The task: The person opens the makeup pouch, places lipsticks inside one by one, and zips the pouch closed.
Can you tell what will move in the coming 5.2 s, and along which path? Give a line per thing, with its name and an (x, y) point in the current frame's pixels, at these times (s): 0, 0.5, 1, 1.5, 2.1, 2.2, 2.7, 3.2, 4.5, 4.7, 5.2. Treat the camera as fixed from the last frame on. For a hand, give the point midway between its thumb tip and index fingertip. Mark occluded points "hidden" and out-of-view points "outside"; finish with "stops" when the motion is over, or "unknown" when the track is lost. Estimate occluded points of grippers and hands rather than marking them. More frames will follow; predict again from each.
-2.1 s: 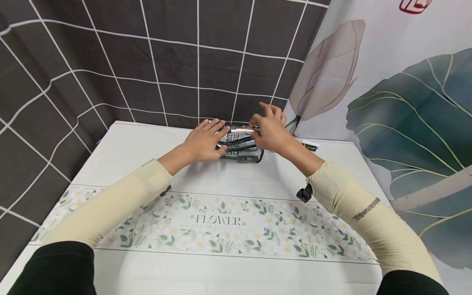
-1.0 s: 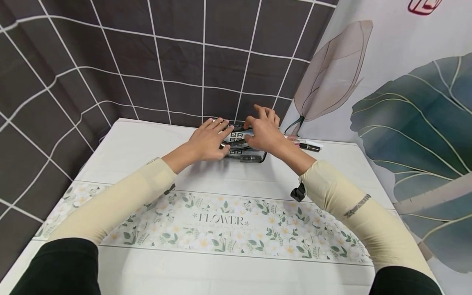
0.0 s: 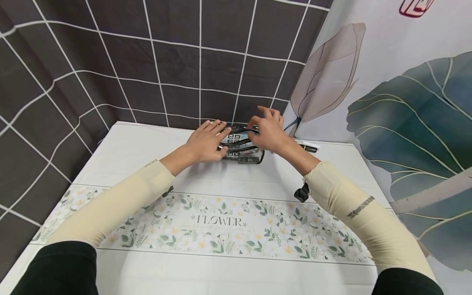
right hand: (253, 131) (261, 128) (271, 127) (282, 128) (294, 133) (294, 133) (308, 137) (317, 140) (326, 147) stops

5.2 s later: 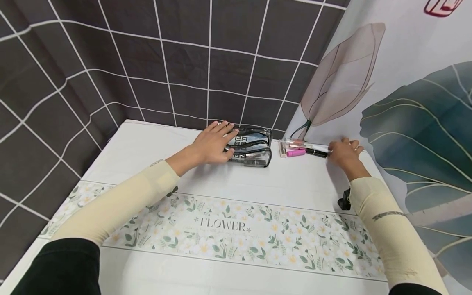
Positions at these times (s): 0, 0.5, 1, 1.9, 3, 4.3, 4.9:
white lipstick tube: (321, 147) (324, 149) (330, 147) (324, 144) (294, 131) (252, 133) hidden
right hand: (335, 153) (338, 152) (344, 151) (340, 149) (307, 135) (266, 134) (260, 133)

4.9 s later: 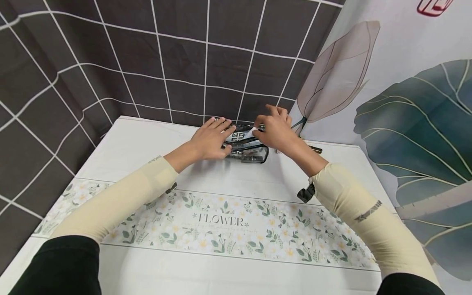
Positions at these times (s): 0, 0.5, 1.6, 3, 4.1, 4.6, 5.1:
right hand: (257, 130) (259, 129) (281, 128) (318, 146) (321, 150) (322, 150) (326, 150)

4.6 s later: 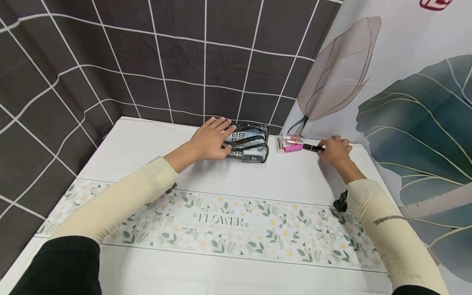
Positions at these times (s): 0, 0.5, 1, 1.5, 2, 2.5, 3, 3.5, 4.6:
black lipstick with gold band: (313, 148) (317, 148) (317, 143) (315, 137) (304, 131) (290, 125) (272, 123) (256, 127) hidden
right hand: (324, 149) (328, 149) (329, 144) (328, 138) (315, 133) (300, 126) (282, 124) (266, 127) (262, 127)

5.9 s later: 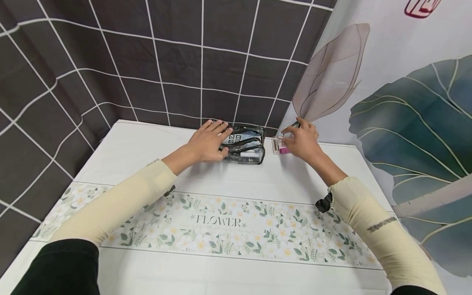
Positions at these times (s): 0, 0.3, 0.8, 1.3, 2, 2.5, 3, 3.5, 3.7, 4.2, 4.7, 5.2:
bright pink lipstick tube: (285, 151) (285, 151) (285, 151) (285, 151) (287, 150) (296, 146) (299, 143) (289, 135) (284, 133) (270, 128) (252, 129) (241, 131)
right hand: (287, 136) (294, 141) (294, 146) (293, 146) (294, 146) (307, 147) (307, 144) (300, 138) (294, 135) (280, 129) (262, 129) (250, 131)

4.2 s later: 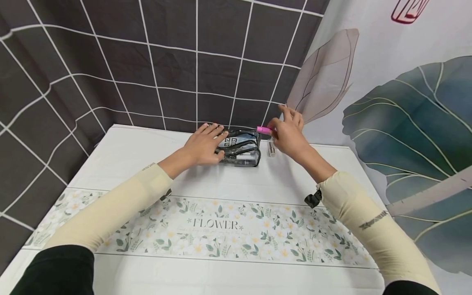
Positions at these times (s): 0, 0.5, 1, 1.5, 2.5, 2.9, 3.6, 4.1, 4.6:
bright pink lipstick tube: (265, 130) (248, 132) (236, 134) (239, 159) stops
right hand: (275, 132) (257, 132) (245, 134) (243, 135) (267, 131) (275, 135) (282, 138) (292, 143) (297, 147)

